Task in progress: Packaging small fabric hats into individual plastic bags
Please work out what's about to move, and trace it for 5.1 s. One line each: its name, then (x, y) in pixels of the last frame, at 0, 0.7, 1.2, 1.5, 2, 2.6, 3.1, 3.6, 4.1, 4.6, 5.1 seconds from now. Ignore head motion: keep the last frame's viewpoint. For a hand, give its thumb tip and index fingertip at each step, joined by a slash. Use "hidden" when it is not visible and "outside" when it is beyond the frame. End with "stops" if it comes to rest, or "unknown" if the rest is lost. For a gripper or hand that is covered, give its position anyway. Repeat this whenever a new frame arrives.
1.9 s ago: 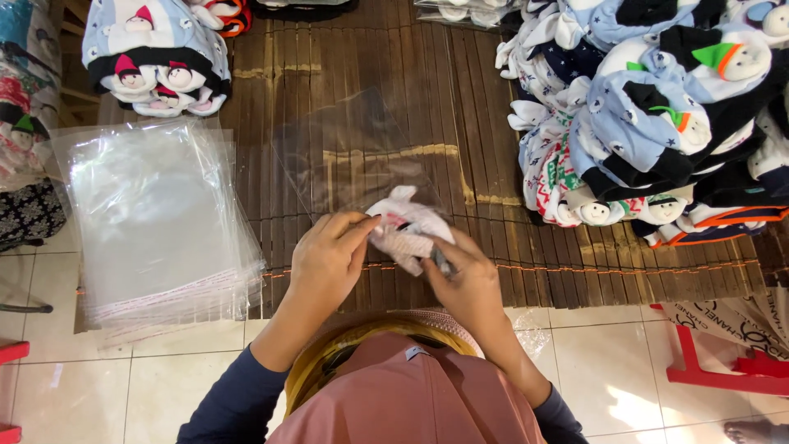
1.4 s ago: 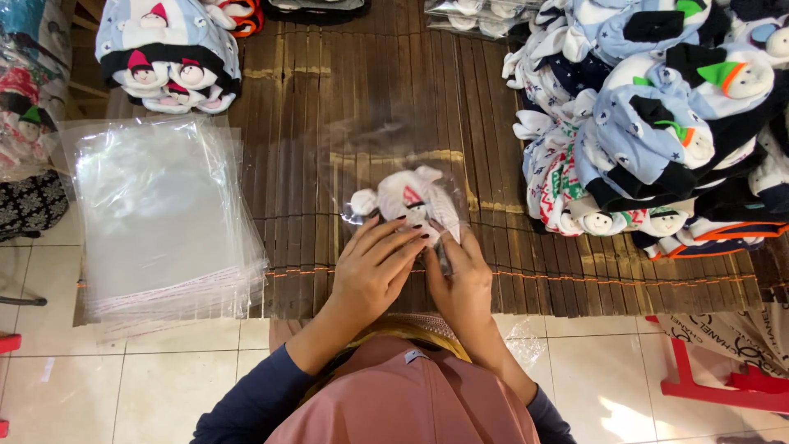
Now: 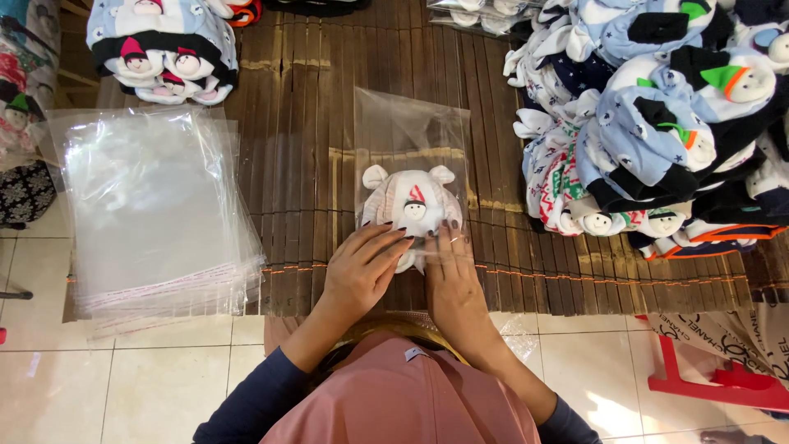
pink-white hat set with red-capped snowman: (411, 210) (409, 199) (410, 163) (412, 151) (411, 155) (407, 150) (415, 135) (415, 150) (414, 168) (416, 154) outside
clear plastic bag: (411, 173) (411, 178) (411, 181) (413, 179) (410, 182) (406, 175) (416, 165) (414, 154) (414, 170) (416, 154) outside
left hand: (400, 250)/(414, 241) (399, 256)/(412, 246) (397, 254)/(410, 243) (397, 253)/(409, 243) (323, 221)/(325, 204) (348, 201)/(348, 198) (342, 172)/(347, 169) (347, 175)/(346, 181) (362, 207)/(358, 181) (361, 214)/(362, 185) (362, 270)/(356, 237)
right hand: (431, 271)/(427, 234) (384, 278)/(400, 237) (389, 226)/(396, 186) (382, 212)/(398, 172) (493, 276)/(480, 263) (466, 203)/(463, 203) (489, 182)/(485, 178) (481, 184)/(489, 192) (460, 182)/(475, 164) (466, 166)/(468, 145) outside

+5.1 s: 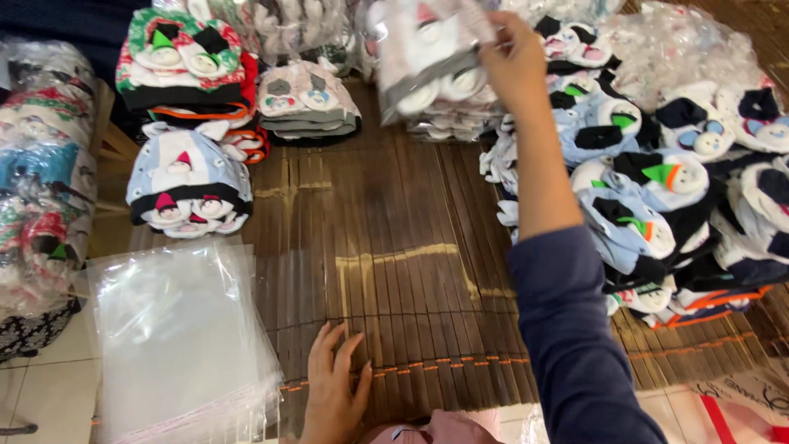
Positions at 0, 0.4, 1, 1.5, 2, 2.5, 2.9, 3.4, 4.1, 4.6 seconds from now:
pink-white hat set with red-capped snowman: (429, 52) (466, 49) (461, 49) (478, 49) (478, 49) (478, 49) (478, 49) (478, 49) hidden hidden
clear plastic bag: (429, 54) (466, 51) (462, 51) (479, 51) (479, 51) (479, 51) (479, 51) (479, 51) hidden hidden
pink-white hat with blue-eared bear: (303, 94) (303, 94) (303, 94) (303, 94) (299, 92) (321, 69) (366, 106) (434, 266) (442, 307) (436, 303)
pink bootie with bear face: (316, 89) (316, 89) (316, 89) (316, 89) hidden hidden hidden hidden (469, 278) (461, 273)
pink bootie with bear face: (279, 92) (279, 92) (279, 92) (279, 92) (279, 92) (279, 92) (279, 92) (279, 92) (279, 92) (411, 308)
left hand: (369, 368)/(360, 337) (372, 367)/(365, 339) (373, 359)/(368, 335) (229, 373)/(200, 350) (229, 380)/(203, 358) (230, 381)/(205, 360) (219, 379)/(183, 356) (446, 304)/(428, 272) (409, 350)/(394, 314) (403, 344)/(399, 334)
right hand: (486, 57)/(486, 21) (515, 45)/(521, 18) (446, 52)/(463, 32) (369, 155)/(371, 139) (287, 126)/(274, 86) (339, 58)/(335, 56) (400, 85)/(381, 86) (478, 258)/(466, 244) (479, 302)/(488, 273) (471, 290)/(462, 282)

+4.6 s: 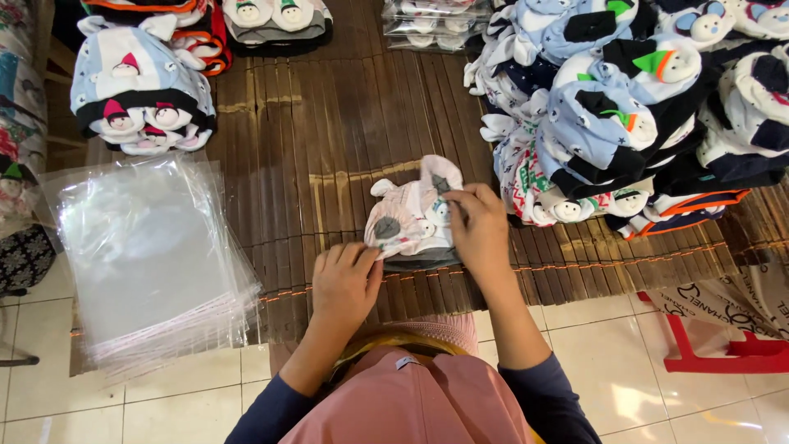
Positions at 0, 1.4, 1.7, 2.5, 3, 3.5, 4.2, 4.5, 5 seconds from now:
pink bootie with bear face: (440, 189) (461, 272) (439, 249) (460, 236) (444, 227) stops
pink bootie with bear face: (392, 231) (379, 212) (383, 215) (394, 222) (391, 230) (416, 234) (414, 241) (467, 236) (454, 255)
left hand: (382, 261)/(378, 251) (410, 235)/(409, 232) (411, 225)/(407, 218) (427, 249)/(425, 229) (401, 247)/(391, 199) (396, 275)/(406, 251) (407, 268)/(399, 264) (398, 256)/(396, 253) (402, 258)/(402, 257)
right hand: (451, 208)/(441, 200) (475, 298)/(465, 284) (439, 261)/(444, 254) (447, 250)/(457, 240) (423, 263)/(433, 224) (402, 273)/(419, 239) (422, 259)/(422, 249) (488, 262)/(482, 254) (462, 264)/(459, 259)

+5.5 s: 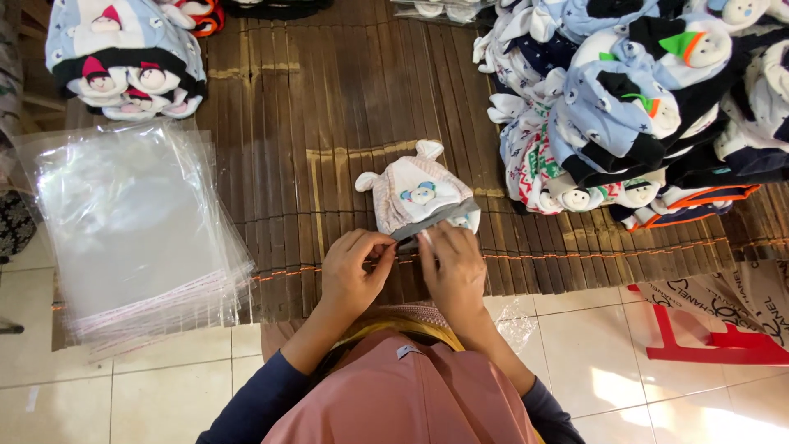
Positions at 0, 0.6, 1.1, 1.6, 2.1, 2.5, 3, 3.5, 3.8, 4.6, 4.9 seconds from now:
pink-white hat with blue-eared bear: (418, 194) (415, 192) (416, 195) (417, 196) (416, 198) (414, 199) (415, 199) (419, 198) (440, 195) stops
pink bootie with bear face: (466, 218) (466, 218) (466, 218) (451, 235) (443, 241) (437, 245) (443, 243) (454, 241) (462, 237) (481, 225) hidden
pink bootie with bear face: (427, 236) (413, 240) (412, 249) (405, 248) (406, 251) (405, 253) (405, 251) (411, 251) (440, 246) (454, 243) (443, 247)
clear plastic bag: (136, 229) (136, 229) (136, 229) (136, 229) (136, 229) (128, 229) (130, 231) (318, 195) (322, 163) stops
left hand: (392, 245)/(393, 244) (388, 244)/(387, 242) (405, 263)/(401, 239) (394, 258)/(383, 226) (185, 263)/(161, 232) (158, 274)/(148, 258) (134, 270)/(130, 258) (342, 211)/(336, 202) (355, 250)/(343, 207) (317, 233)/(324, 216) (317, 234)/(317, 218)
right hand: (422, 236)/(426, 233) (395, 247)/(401, 239) (479, 230)/(488, 206) (476, 231)/(487, 204) (457, 210)/(467, 208) (457, 212)/(467, 207) (458, 211)/(466, 206) (469, 206)/(474, 201) (469, 199)/(487, 170) (376, 223)/(373, 216) (470, 195)/(495, 167)

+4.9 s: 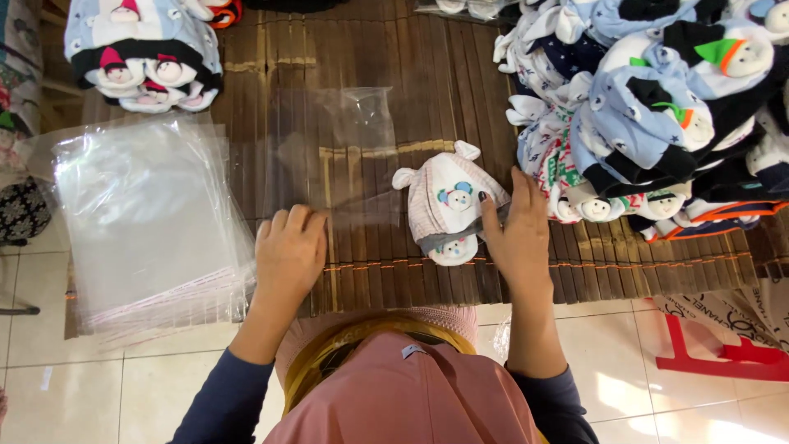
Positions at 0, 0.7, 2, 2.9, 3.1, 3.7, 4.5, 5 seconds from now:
pink-white hat with blue-eared bear: (454, 197) (449, 202) (485, 195) (387, 287) (384, 284) (400, 241) (391, 222) (402, 211)
clear plastic bag: (335, 160) (332, 172) (338, 184) (340, 155) (350, 165) (345, 168) (367, 170) (364, 166)
left hand: (326, 232)/(327, 216) (418, 250)/(441, 227) (322, 259)/(325, 247) (360, 216)/(357, 213) (364, 224)/(359, 214) (355, 228)/(363, 199) (393, 232)/(401, 208) (391, 231)/(402, 207)
right hand: (483, 199)/(510, 171) (474, 218)/(502, 201) (504, 236)/(511, 213) (430, 302)/(423, 281) (427, 301)/(419, 277) (437, 275)/(433, 251) (403, 257)/(407, 235) (391, 277)/(388, 253)

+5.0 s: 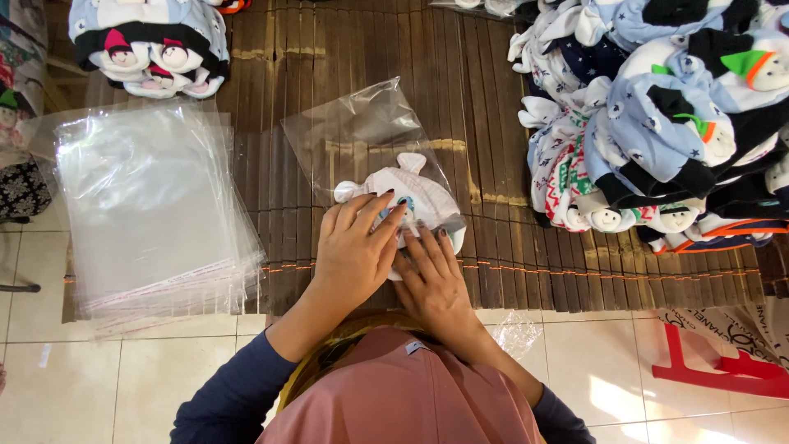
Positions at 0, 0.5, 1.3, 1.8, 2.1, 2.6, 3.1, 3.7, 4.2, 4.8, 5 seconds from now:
pink-white hat with blue-eared bear: (407, 207) (398, 194) (375, 155) (377, 158) (380, 153) (378, 153) (377, 153) (377, 140) (378, 149) (370, 140) (370, 141)
pink bootie with bear face: hidden hidden (420, 182) (414, 202) (412, 198) (411, 199) (410, 195) (413, 170) (411, 189) (409, 172) (410, 171)
pink bootie with bear face: hidden hidden (366, 209) (361, 210) (363, 204) (361, 203) (357, 200) (356, 175) (360, 196) (361, 189) (366, 190)
clear plastic bag: (370, 160) (380, 169) (375, 176) (381, 189) (381, 183) (378, 182) (381, 181) (378, 152) (379, 158) (367, 146) (367, 148)
left hand: (396, 228)/(407, 204) (393, 251)/(402, 218) (382, 252)/(397, 224) (384, 278)/(384, 229) (302, 234)/(308, 215) (323, 224)/(325, 214) (315, 215)/(320, 210) (303, 188)/(306, 185) (324, 208)/(315, 182) (332, 212)/(327, 185) (329, 209)/(327, 187)
right hand: (393, 274)/(391, 250) (396, 275)/(396, 241) (379, 213)/(375, 181) (377, 266)/(382, 220) (477, 258)/(460, 242) (451, 205)/(451, 202) (459, 202)/(456, 199) (463, 178)/(459, 184) (443, 173)/(448, 164) (416, 144)/(432, 125) (413, 142)/(421, 128)

